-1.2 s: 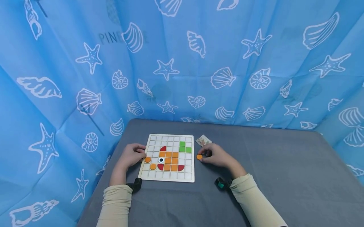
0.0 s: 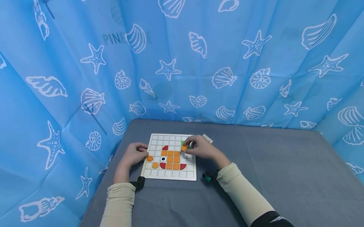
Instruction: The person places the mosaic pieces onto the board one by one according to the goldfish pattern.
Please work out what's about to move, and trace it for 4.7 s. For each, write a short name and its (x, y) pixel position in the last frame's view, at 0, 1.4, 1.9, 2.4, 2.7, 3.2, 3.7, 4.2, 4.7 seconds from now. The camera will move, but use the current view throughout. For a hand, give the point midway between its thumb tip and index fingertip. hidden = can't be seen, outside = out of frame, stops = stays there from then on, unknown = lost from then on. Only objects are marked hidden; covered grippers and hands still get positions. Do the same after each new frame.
round orange mosaic piece: (184, 148) (153, 147) stops
right hand: (187, 150) (155, 148) (156, 148) (156, 148) (155, 148) (155, 148) (155, 148) (156, 148) (161, 144)

